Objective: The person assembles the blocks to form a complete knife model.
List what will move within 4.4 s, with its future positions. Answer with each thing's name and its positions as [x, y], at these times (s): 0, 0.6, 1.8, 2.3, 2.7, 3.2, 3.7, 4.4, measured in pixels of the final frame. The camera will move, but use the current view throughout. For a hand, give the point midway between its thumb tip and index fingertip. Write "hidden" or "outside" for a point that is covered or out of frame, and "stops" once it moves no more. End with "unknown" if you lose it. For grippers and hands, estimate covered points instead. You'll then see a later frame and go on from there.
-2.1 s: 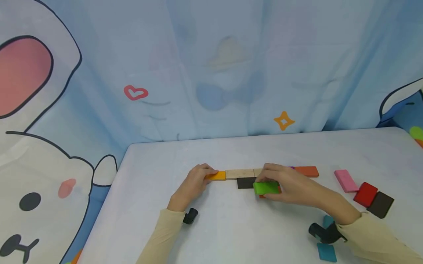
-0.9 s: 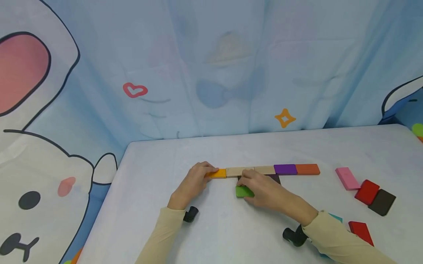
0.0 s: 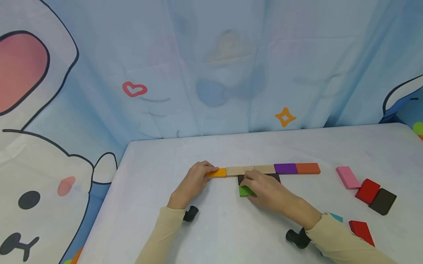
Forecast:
dark brown rectangular block: [383, 202] [383, 202] [383, 202] [384, 202] [361, 196] [330, 189] [314, 189] [327, 196]

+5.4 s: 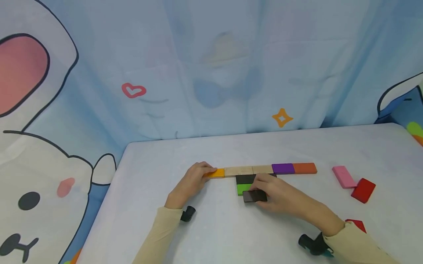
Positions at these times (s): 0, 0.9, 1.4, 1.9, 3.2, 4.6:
pink rectangular block: [344, 177] [344, 177] [344, 177] [344, 177] [344, 177] [338, 168]
left hand: [225, 173] [225, 172] [225, 172] [226, 169] [249, 177] [260, 185]
right hand: [264, 196] [259, 201] [258, 200] [281, 195] [341, 190] [343, 169]

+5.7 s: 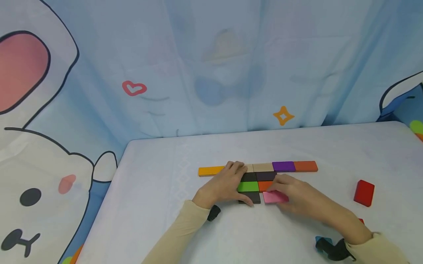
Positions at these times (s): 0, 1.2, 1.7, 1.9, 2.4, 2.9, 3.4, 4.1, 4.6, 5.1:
red rectangular block: [364, 193] [364, 193] [364, 193] [364, 193] [364, 193] [364, 193] [371, 198] [332, 182] [293, 173] [289, 176]
right hand: [281, 198] [278, 199] [278, 198] [279, 197] [286, 199] [345, 186] [376, 197] [336, 184] [298, 175] [295, 178]

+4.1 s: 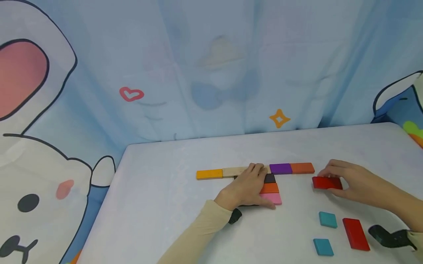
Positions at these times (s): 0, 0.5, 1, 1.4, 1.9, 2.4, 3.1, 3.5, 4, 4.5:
red rectangular block: [327, 183] [289, 175] [286, 178] stops
red rectangular block: [356, 234] [356, 234] [356, 234] [356, 234] [356, 234] [356, 234] [359, 239] [333, 212] [308, 186] [291, 189]
right hand: [332, 185] [295, 176] [292, 180] [292, 179] [292, 179] [329, 198] [364, 240] unknown

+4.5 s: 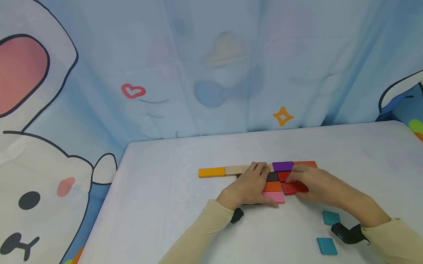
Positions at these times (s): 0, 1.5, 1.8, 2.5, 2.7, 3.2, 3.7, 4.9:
teal square block: [331, 218] [331, 218] [331, 218] [328, 204] [321, 187] [309, 178] stops
right hand: [300, 191] [305, 196] [323, 213] [330, 204] [323, 189] [313, 179] [312, 179] [318, 221]

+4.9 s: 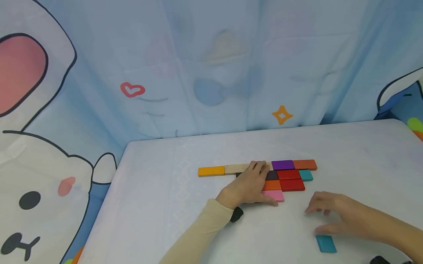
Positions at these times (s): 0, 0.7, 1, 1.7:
teal-blue square block: [326, 243] [319, 233] [302, 209] [289, 196]
right hand: [317, 219] [319, 233] [304, 211] [294, 198]

